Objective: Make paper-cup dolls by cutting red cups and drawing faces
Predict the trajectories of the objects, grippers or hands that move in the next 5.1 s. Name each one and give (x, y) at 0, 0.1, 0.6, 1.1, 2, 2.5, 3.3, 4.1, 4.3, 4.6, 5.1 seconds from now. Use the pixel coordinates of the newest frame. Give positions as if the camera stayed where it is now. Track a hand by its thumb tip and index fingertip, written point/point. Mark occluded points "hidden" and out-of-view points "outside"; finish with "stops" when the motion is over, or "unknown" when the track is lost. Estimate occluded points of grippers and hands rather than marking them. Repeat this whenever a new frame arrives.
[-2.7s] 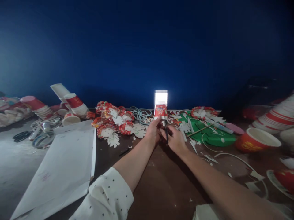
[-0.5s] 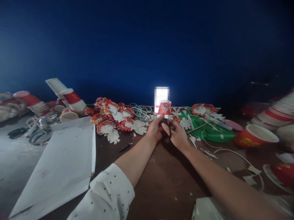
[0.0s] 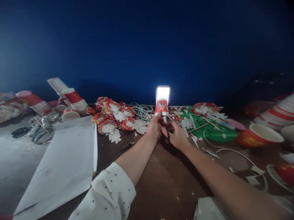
red paper cup: (162, 108) (161, 107) (164, 108) (165, 109) (167, 110) (167, 111) (163, 108) (164, 108) (166, 109) (168, 111) hidden
black-handled scissors: (167, 127) (166, 128) (168, 126) (168, 126) (172, 123) (172, 124) (169, 128) (169, 126) (168, 126) (171, 124) (172, 124)
right hand: (163, 130)/(166, 128) (162, 131)/(165, 128) (164, 129)/(166, 125) (164, 127)/(166, 127) (165, 124)/(167, 123) (166, 123)/(169, 123) (164, 128)/(166, 126) (165, 128)/(166, 126) (164, 126)/(166, 126) (165, 123)/(167, 122) (165, 124)/(167, 123)

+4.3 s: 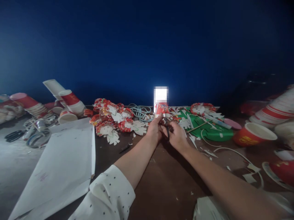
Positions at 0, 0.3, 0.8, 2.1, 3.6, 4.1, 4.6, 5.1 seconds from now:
black-handled scissors: (167, 126) (169, 125) (170, 125) (166, 129) (170, 125) (171, 125) (173, 124) (168, 128)
right hand: (162, 127)/(164, 127) (163, 124)/(166, 123) (163, 124)/(166, 124) (161, 130)/(164, 128) (164, 125)/(166, 125) (164, 124)/(167, 125) (167, 121)/(169, 124) (162, 129)/(163, 126)

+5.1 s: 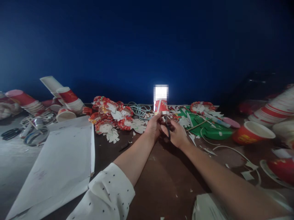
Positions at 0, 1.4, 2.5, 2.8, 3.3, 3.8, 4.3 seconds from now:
black-handled scissors: (168, 126) (171, 123) (173, 123) (172, 123) (167, 127) stops
left hand: (161, 111)/(161, 115) (166, 115)/(168, 119) (164, 112)/(165, 116) (164, 111)/(165, 116) (161, 111)/(161, 115) stops
right hand: (162, 127)/(163, 124) (165, 123)/(166, 122) (166, 121)/(168, 121) (165, 122)/(166, 121) (162, 127)/(162, 125) stops

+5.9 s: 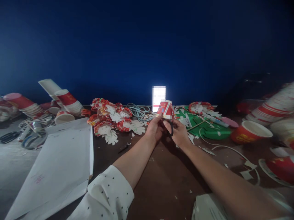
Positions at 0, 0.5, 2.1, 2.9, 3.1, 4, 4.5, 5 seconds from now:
black-handled scissors: (171, 124) (166, 127) (170, 125) (172, 123) (172, 123) (168, 126) stops
left hand: (162, 113)/(165, 116) (158, 112)/(159, 117) unknown
right hand: (164, 123)/(164, 121) (161, 128)/(161, 125) (164, 121)/(163, 123) (166, 118)/(166, 125) (166, 118)/(166, 125) (162, 125)/(162, 125) (161, 127)/(161, 126) (162, 126)/(162, 128)

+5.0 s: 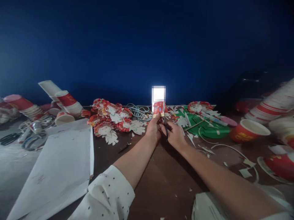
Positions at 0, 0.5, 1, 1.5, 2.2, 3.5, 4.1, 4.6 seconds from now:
black-handled scissors: (165, 126) (167, 124) (168, 124) (170, 125) (172, 123) (165, 128) (166, 127) (166, 126)
right hand: (161, 126)/(161, 128) (162, 123)/(163, 126) (162, 123)/(162, 124) (162, 122)/(164, 127) (164, 120)/(165, 123) (159, 127)/(160, 127) stops

